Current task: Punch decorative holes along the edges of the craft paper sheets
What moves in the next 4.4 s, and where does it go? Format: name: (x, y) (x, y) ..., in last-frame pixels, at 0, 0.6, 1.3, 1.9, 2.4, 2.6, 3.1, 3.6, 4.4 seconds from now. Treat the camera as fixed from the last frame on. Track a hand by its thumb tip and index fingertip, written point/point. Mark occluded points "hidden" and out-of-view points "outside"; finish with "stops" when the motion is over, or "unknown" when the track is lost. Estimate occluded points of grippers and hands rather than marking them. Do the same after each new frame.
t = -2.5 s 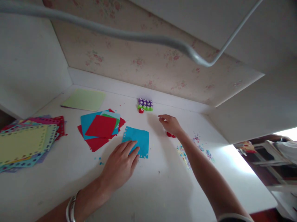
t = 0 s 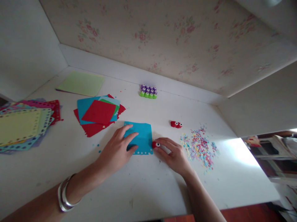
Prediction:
blue paper sheet with punched edges: (138, 138) (138, 140) (140, 149) (136, 143) stops
small red craft punch: (155, 145) (155, 145) (147, 167) (158, 141) (156, 143) (156, 143) (156, 143) (155, 144) (153, 145)
left hand: (135, 144)/(138, 133) (132, 144)/(133, 126) (134, 142)/(133, 122) (132, 131)/(127, 133) (131, 128)/(125, 132) (131, 129)/(126, 132) (130, 129)/(125, 133) (130, 128)/(126, 132) (131, 130)/(127, 131)
right hand: (157, 148)/(154, 143) (157, 149)/(153, 145) (149, 167)/(145, 161) (161, 145)/(159, 139) (158, 146)/(156, 140) (157, 146)/(155, 141) (157, 146)/(155, 141) (156, 148)/(154, 143) (155, 149)/(151, 144)

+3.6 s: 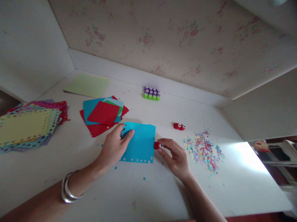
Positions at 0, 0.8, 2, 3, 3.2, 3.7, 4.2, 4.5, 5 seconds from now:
small red craft punch: (158, 146) (156, 147) (150, 152) stops
left hand: (134, 129)/(129, 133) (135, 131)/(131, 132) (142, 150)/(145, 142) (142, 150)/(144, 141) (142, 150)/(145, 141) (142, 149)/(145, 141) (142, 148)/(145, 140) (142, 148)/(146, 140) (147, 163)/(159, 150)
right hand: (159, 149)/(157, 144) (158, 151)/(154, 145) (158, 155)/(151, 152) (157, 157)/(150, 154) (156, 159)/(150, 156) (158, 157)/(151, 155) (158, 157)/(150, 156) (157, 156)/(149, 155) (156, 155)/(156, 163)

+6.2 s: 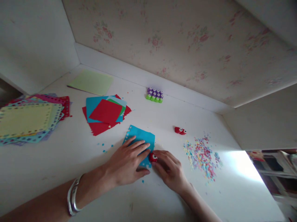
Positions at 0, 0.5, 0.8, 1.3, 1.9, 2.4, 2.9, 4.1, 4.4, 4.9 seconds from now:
blue paper sheet with punched edges: (139, 144) (138, 143) (139, 143) (139, 143) (138, 141) (140, 138) (142, 137) (141, 138) (140, 138) (139, 138)
small red craft punch: (153, 157) (153, 156) (153, 156) (155, 156) (161, 154) (171, 148) (183, 149) (160, 144) (166, 144) (191, 137)
left hand: (150, 171)/(152, 152) (144, 157)/(148, 157) (146, 157)/(149, 157) (146, 157)/(151, 156) (144, 154)/(151, 154) (144, 153)/(151, 151) (145, 145)/(147, 140) (148, 151)/(150, 151) (147, 152)/(148, 152) (144, 153)/(149, 153)
right hand: (156, 164)/(153, 157) (151, 164)/(150, 149) (152, 162)/(151, 149) (153, 162)/(153, 150) (159, 158)/(160, 147) (169, 150)/(168, 145) (178, 147)/(178, 142) (161, 150)/(161, 138) (165, 148)/(165, 140) (193, 139)/(189, 135)

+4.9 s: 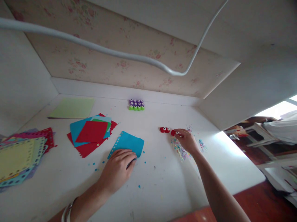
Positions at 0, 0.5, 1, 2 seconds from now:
left hand: (134, 159)/(138, 158) (134, 159)/(138, 158) (131, 152)/(133, 152) (133, 155)/(136, 152)
right hand: (175, 134)/(172, 132) (176, 129)/(171, 125) (137, 156)/(134, 151) (139, 154)/(137, 154)

